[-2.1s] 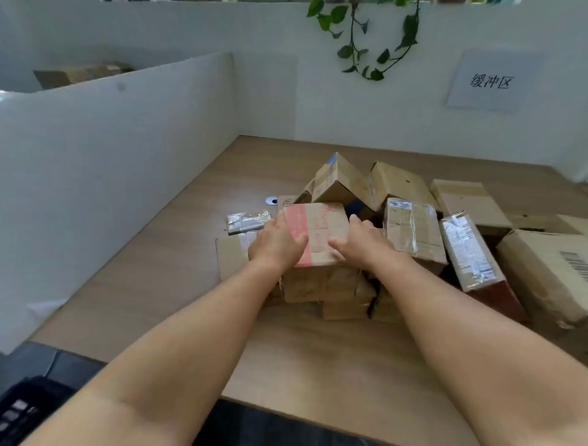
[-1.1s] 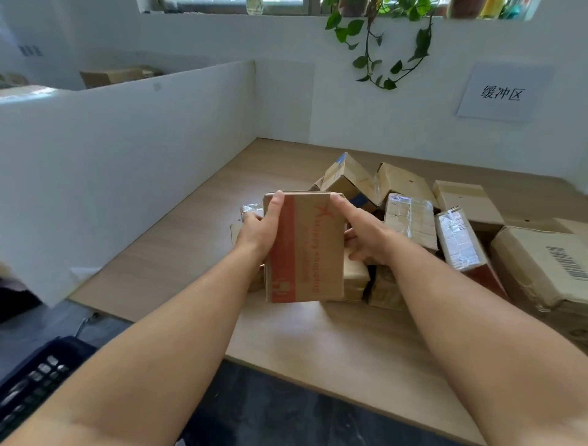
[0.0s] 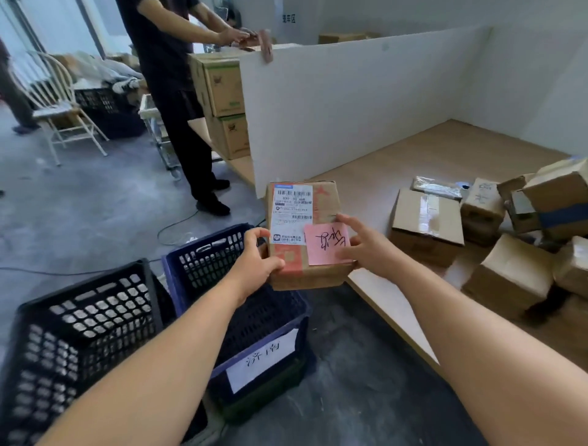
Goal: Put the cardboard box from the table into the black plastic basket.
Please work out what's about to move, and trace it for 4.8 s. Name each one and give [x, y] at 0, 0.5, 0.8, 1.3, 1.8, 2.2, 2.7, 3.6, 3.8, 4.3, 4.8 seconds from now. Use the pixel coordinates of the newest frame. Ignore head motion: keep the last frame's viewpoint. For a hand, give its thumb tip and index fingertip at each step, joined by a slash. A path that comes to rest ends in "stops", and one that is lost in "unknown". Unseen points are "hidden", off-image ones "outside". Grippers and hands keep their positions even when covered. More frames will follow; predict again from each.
cardboard box with red stripe and pink note: [307, 235] [201, 233] [151, 239] [111, 267] [95, 325] [105, 345] [101, 352] [91, 346] stops
left hand: [282, 262]/[271, 236] [164, 272]/[148, 235] [105, 277]/[91, 242] [65, 304]/[49, 269] [55, 361]/[41, 330] [74, 365]/[63, 345] [74, 373]/[58, 358] [69, 270]/[68, 244] [105, 250]/[105, 218] [265, 298]/[266, 242] [478, 374]/[464, 290]
right hand: [334, 252]/[335, 215] [219, 256]/[215, 212] [160, 259]/[159, 218] [121, 279]/[116, 242] [103, 331]/[103, 300] [115, 352]/[115, 325] [107, 359]/[110, 332] [83, 271]/[102, 240] [120, 250]/[144, 218] [289, 299]/[328, 255] [517, 393]/[580, 342]

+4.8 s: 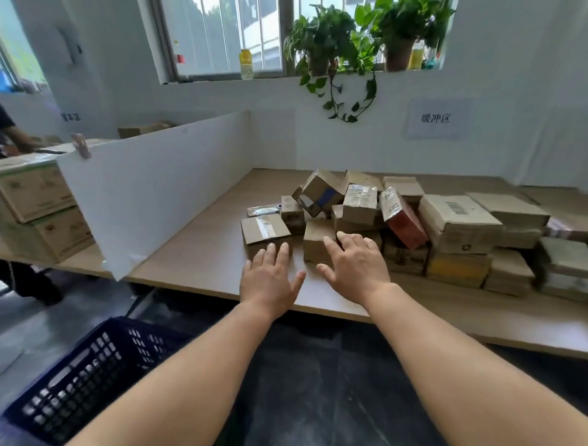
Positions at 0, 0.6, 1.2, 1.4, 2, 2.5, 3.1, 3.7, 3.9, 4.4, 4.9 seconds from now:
printed cardboard box with green note: [266, 233] [266, 233] [266, 233] [266, 235] [261, 229] [268, 240] [222, 262] [71, 342] outside outside outside
left hand: [303, 265]/[284, 236] [280, 237]/[264, 220] [255, 220]/[244, 211] [255, 222]/[241, 213] [245, 211]/[237, 221] [245, 233]/[239, 227] [211, 291]/[197, 276] [66, 389]/[29, 377] outside outside outside
right hand: [317, 261]/[326, 231] [288, 239]/[293, 217] [264, 220]/[274, 207] [268, 224]/[282, 213] [263, 204]/[277, 209] [283, 222]/[282, 221] [245, 264]/[240, 236] [114, 337]/[105, 302] [20, 403]/[13, 357] outside outside

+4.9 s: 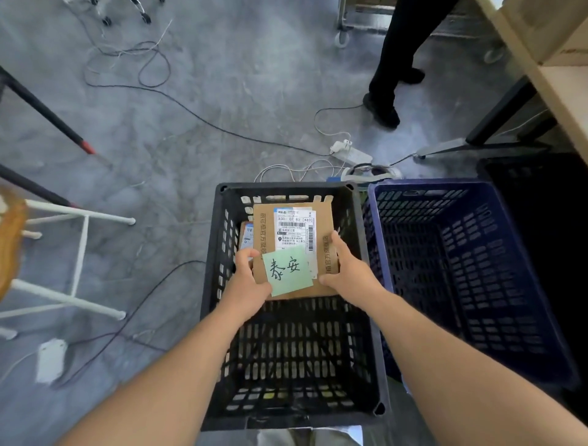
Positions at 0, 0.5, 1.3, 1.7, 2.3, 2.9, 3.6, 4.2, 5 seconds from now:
printed cardboard box with green note: [295, 250] [304, 255] [262, 242] [261, 246] [264, 251] stops
left hand: [266, 286]/[257, 253] [280, 284]/[273, 256] [244, 269]/[237, 239] [253, 274]/[239, 241] [300, 177]/[273, 139] [324, 87]/[283, 35] outside/[577, 187] unknown
right hand: [320, 277]/[336, 227] [326, 279]/[339, 237] [281, 263]/[293, 226] [285, 270]/[289, 232] [342, 178]/[346, 142] [370, 76]/[397, 8] outside unknown

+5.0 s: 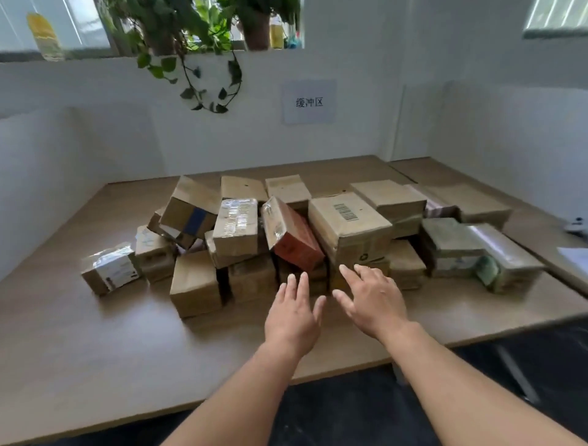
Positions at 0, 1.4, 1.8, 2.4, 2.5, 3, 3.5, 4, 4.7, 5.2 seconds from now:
cardboard box with printed barcode and pink note: [349, 226] [389, 272] [335, 344] outside outside hidden hidden hidden hidden hidden
left hand: [323, 292]/[303, 266] [358, 226]/[335, 242] [299, 348]/[265, 303] outside outside unknown
right hand: [333, 286]/[340, 259] [408, 221]/[401, 240] [353, 314]/[342, 280] outside outside unknown

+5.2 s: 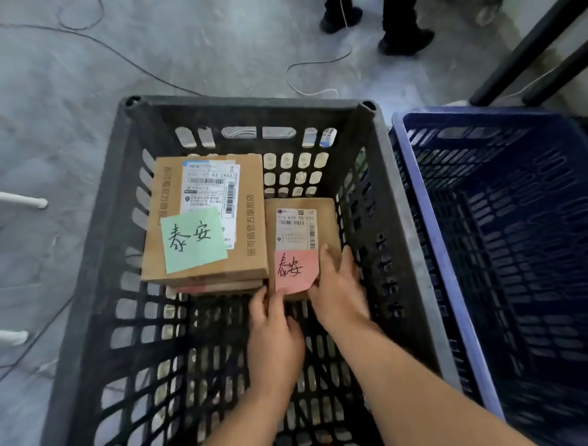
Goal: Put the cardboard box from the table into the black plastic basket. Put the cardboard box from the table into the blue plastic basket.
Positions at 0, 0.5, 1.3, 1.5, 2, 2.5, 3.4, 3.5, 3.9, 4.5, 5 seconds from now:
cardboard box with printed barcode and pink note: [302, 245] [298, 217] stops
right hand: [312, 278]/[330, 241] [312, 312]/[314, 283] unknown

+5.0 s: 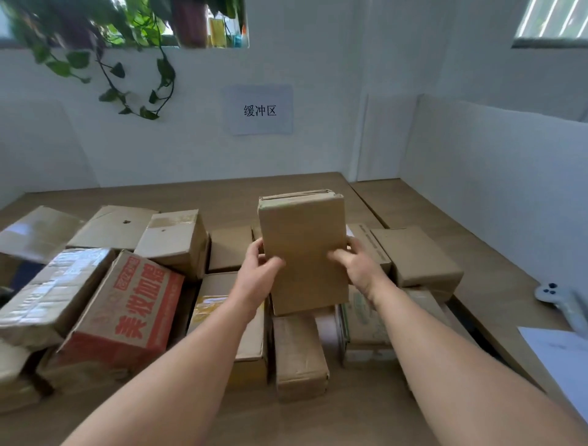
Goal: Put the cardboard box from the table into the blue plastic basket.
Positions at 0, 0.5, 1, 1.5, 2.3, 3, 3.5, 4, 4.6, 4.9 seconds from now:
plain cardboard box with green note: [304, 252] [297, 265] [297, 285] [249, 303] outside hidden hidden outside outside outside
left hand: [281, 252]/[269, 236] [268, 299]/[248, 248] [277, 321]/[263, 287] [208, 399]/[181, 300] outside unknown
right hand: [326, 248]/[329, 239] [331, 242]/[326, 258] [334, 296]/[331, 271] [273, 366]/[269, 297] outside unknown

